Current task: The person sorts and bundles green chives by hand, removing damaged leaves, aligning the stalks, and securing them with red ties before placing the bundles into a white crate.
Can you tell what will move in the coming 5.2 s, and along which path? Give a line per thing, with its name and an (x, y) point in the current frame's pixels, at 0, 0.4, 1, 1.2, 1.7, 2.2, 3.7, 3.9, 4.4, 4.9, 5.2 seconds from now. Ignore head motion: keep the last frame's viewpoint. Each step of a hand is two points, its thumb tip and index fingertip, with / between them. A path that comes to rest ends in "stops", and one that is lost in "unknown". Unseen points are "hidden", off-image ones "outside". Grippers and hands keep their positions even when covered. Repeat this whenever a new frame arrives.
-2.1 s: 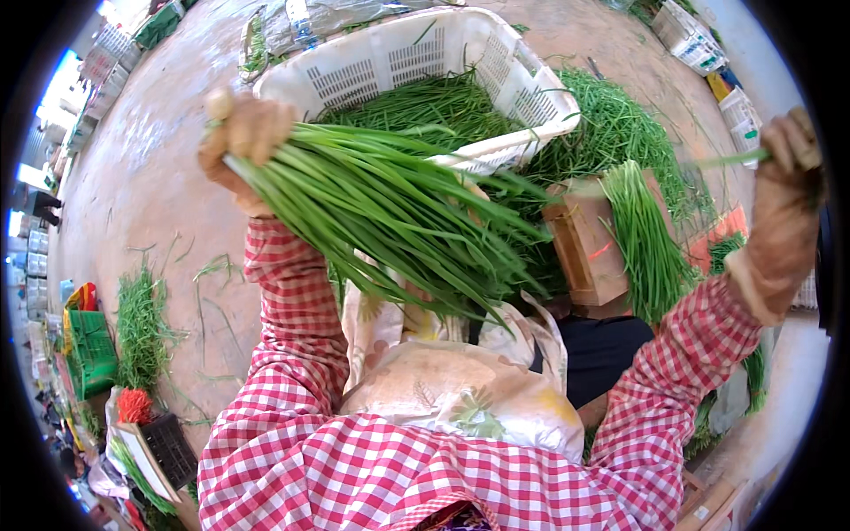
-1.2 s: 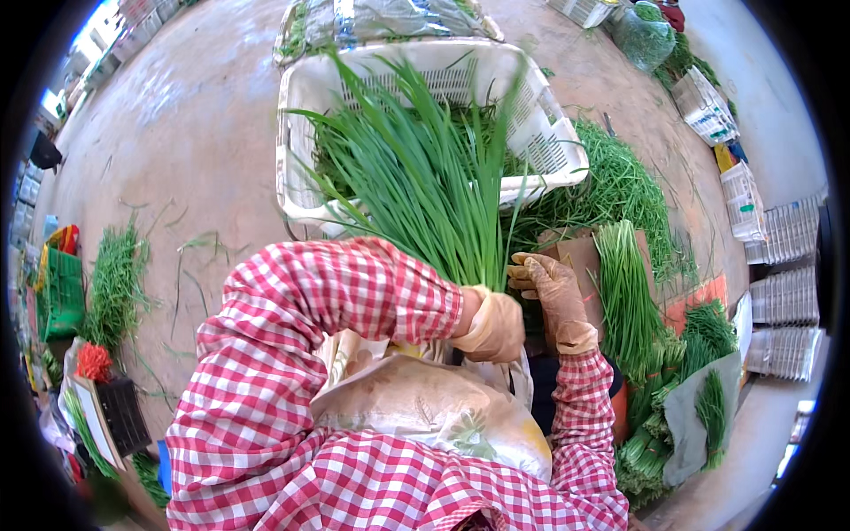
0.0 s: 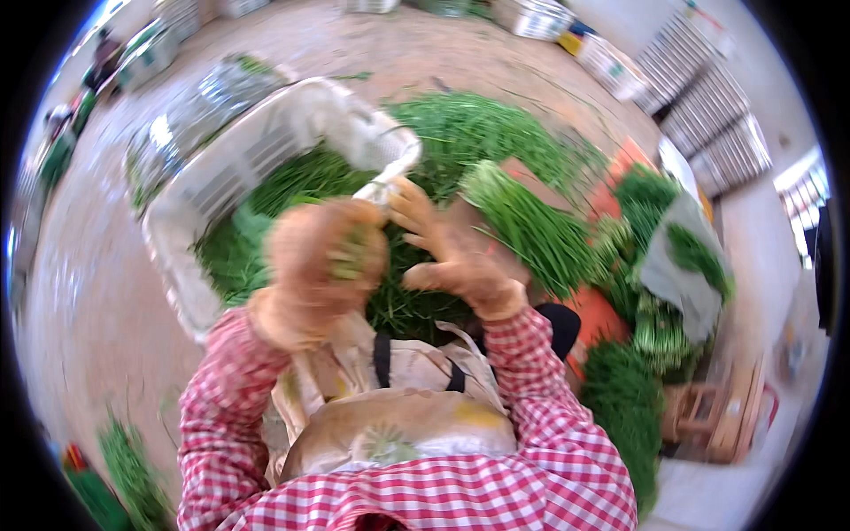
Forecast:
handful of trimmed green chives: (299, 246) (367, 219) (625, 193) (603, 234) (568, 228) (545, 217) (540, 217) (540, 220) (552, 220) (529, 215) hidden
left hand: (383, 254)/(379, 235) (285, 106)/(295, 86) (440, 148)/(443, 153) (463, 256)/(470, 238) (472, 252)/(481, 234) (451, 259)/(461, 251) (525, 213)/(525, 222) (538, 217)/(537, 228) (389, 305)/(370, 309) (448, 309)/(437, 309) (527, 208)/(532, 200)
right hand: (409, 284)/(409, 193) (306, 281)/(363, 121) (626, 217)/(640, 186) (597, 243)/(608, 223) (566, 237)/(577, 223) (542, 225)/(557, 211) (534, 225)/(551, 219) (533, 227)/(551, 218) (547, 221)/(559, 212) (506, 245)/(535, 203) (504, 247)/(533, 205)

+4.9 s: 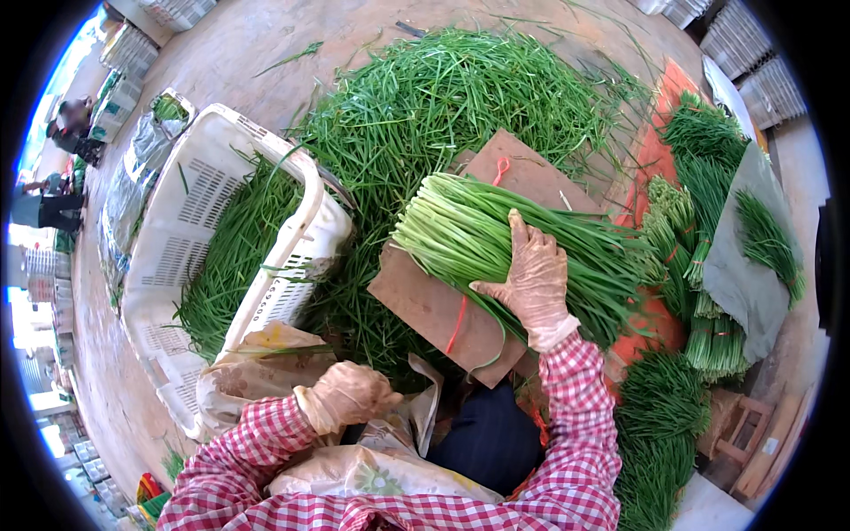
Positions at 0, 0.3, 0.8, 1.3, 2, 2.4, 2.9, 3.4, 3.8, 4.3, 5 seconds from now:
large bundle of green chives: (511, 252) (524, 251) (509, 261) (533, 271) (510, 266) (510, 266) (510, 266) (524, 268) (517, 272) (521, 270) (514, 271)
red plastic tie: (458, 321) (458, 321) (458, 321) (458, 321) (463, 331) (495, 183) (482, 330) (479, 226) (470, 215) (471, 217) (473, 242)
left hand: (394, 397)/(382, 396) (484, 260)/(494, 240) (498, 215)/(485, 208) (479, 224)/(475, 209) (437, 320)/(454, 313) (454, 334)/(472, 324) (470, 339)/(474, 336) (478, 237)/(483, 249) (469, 226)/(476, 238) (469, 226)/(476, 237) (475, 240)/(482, 245)
right hand: (479, 286)/(519, 211) (477, 286)/(518, 214) (537, 195)/(566, 168) (483, 169)/(489, 170) (484, 171)/(480, 175) (491, 169)/(482, 177) (469, 190)/(469, 198) (462, 210)/(462, 214) (469, 220)/(461, 217) (470, 225)/(462, 218) (479, 230)/(478, 234)

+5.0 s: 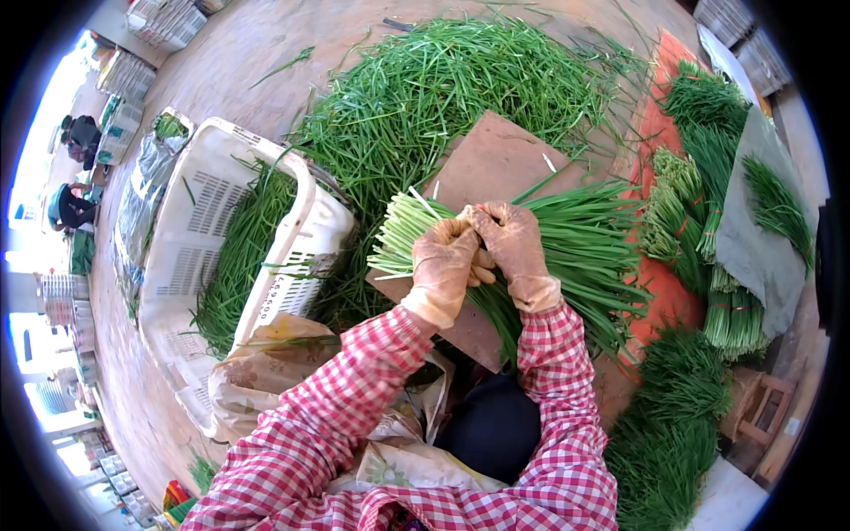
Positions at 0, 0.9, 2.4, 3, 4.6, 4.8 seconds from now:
large bundle of green chives: (502, 250) (513, 254) (490, 281) (528, 268) (520, 275) (522, 271)
red plastic tie: (469, 226) (471, 277) (477, 293) stops
left hand: (467, 223)/(476, 227) (438, 320)/(423, 242) (494, 333)/(506, 300) (477, 310)/(479, 287) (476, 292)/(484, 256) (481, 291)/(488, 255)
right hand: (471, 212)/(472, 217) (519, 271)/(508, 276) (526, 262)/(524, 239) (338, 285)/(343, 284) (575, 256)/(566, 243) (562, 245)/(560, 236)

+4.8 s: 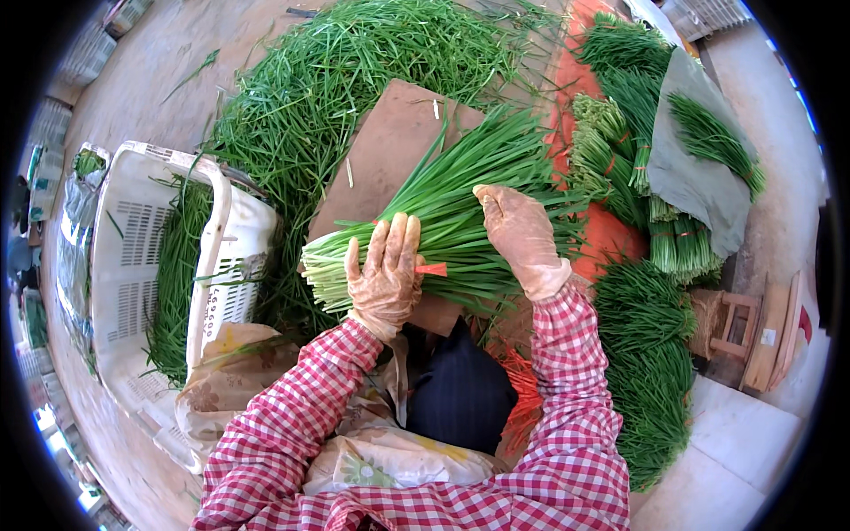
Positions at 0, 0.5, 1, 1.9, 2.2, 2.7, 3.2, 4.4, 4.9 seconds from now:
large bundle of green chives: (445, 228) (445, 229) (441, 234) (454, 225) (446, 227) (452, 166) (441, 168) (487, 126) (451, 179)
red plastic tie: (428, 268) (428, 268) (428, 268) (428, 268) (408, 238) (384, 199) (391, 235) hidden (404, 198)
left hand: (411, 258)/(410, 221) (415, 261)/(415, 224) (432, 279)/(441, 246) (436, 285)/(445, 251) (430, 267)/(428, 234) (366, 165)/(367, 165) (366, 182)/(371, 200) (365, 153)/(380, 138) (401, 129)/(410, 119)
right hand: (484, 198)/(481, 189) (454, 208)/(455, 197) (373, 185)/(381, 189) (343, 224)/(355, 225) (145, 246)/(174, 226) (395, 279)/(388, 275) (368, 263)/(370, 243) (415, 197)/(419, 176) (368, 272)/(356, 276)

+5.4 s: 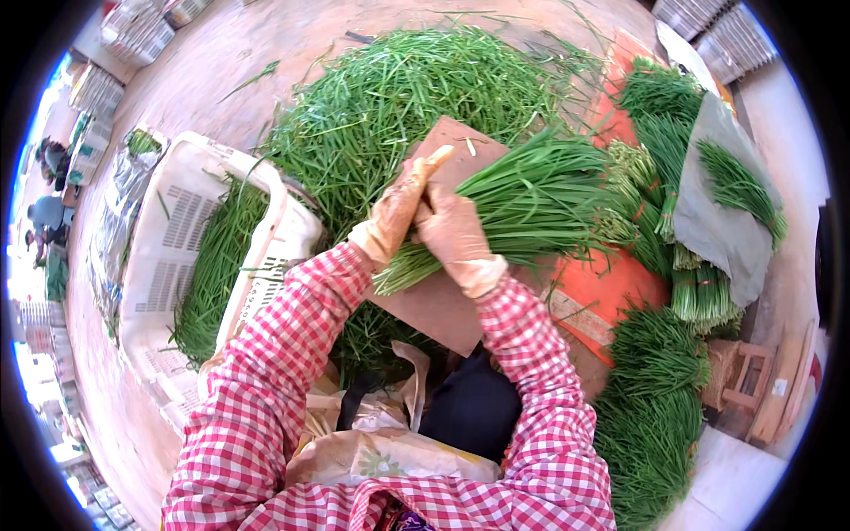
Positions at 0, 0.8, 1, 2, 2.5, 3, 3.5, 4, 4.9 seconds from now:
large bundle of green chives: (505, 210) (510, 211) (493, 218) (468, 371) (584, 389) (660, 351) (660, 351) (660, 351) hidden
red plastic tie: (453, 236) (460, 253) (447, 271) (501, 354) (669, 344) (697, 365) (697, 365) hidden hidden
red plastic tie: hidden hidden hidden hidden hidden hidden hidden (568, 413) (439, 244)
left hand: (430, 181)/(446, 152) (442, 254)/(436, 240) (432, 249)/(430, 231) (517, 429)/(613, 419) (383, 275)/(441, 237) (440, 333)/(462, 305) (474, 375)/(492, 352) (531, 475)/(563, 451) (171, 411)/(164, 387)
right hand: (414, 195)/(414, 191) (463, 295)/(457, 294) (475, 322)/(474, 303) outside/(583, 463) (629, 458)/(644, 429) (545, 407)/(558, 396) (541, 418)/(533, 424) (547, 466)/(534, 460) (465, 225)/(430, 221)

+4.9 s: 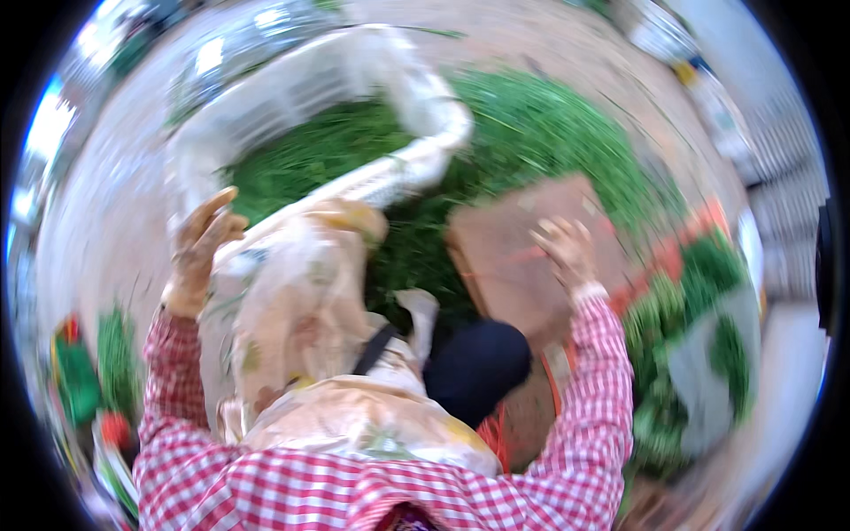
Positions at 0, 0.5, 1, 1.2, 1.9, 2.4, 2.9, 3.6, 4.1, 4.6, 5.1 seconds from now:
red plastic tie: (531, 255) (543, 251) (547, 229) stops
handful of untrimmed green chives: hidden (244, 217) (263, 217) (272, 225) (297, 196) (272, 166) (148, 112) (344, 266) (189, 269) (262, 336) (264, 349)
left hand: (227, 216)/(232, 192) (187, 213)/(191, 203) (287, 259)/(308, 218) (301, 257)/(321, 229) (329, 211)/(334, 205) (286, 183)/(285, 178) (144, 73)/(167, 51) (333, 253)/(372, 246) (222, 296)/(225, 227) (263, 384)/(260, 324) (213, 375)/(267, 339)
right hand: (553, 256)/(536, 236) (582, 266)/(585, 220) (424, 156)/(424, 117) (412, 152)/(417, 121) (412, 153)/(417, 142) (411, 156)/(413, 143) (248, 155)/(295, 52) (354, 327)/(364, 296) (355, 274)/(391, 195) (326, 324)/(331, 311) (476, 200)/(488, 193)

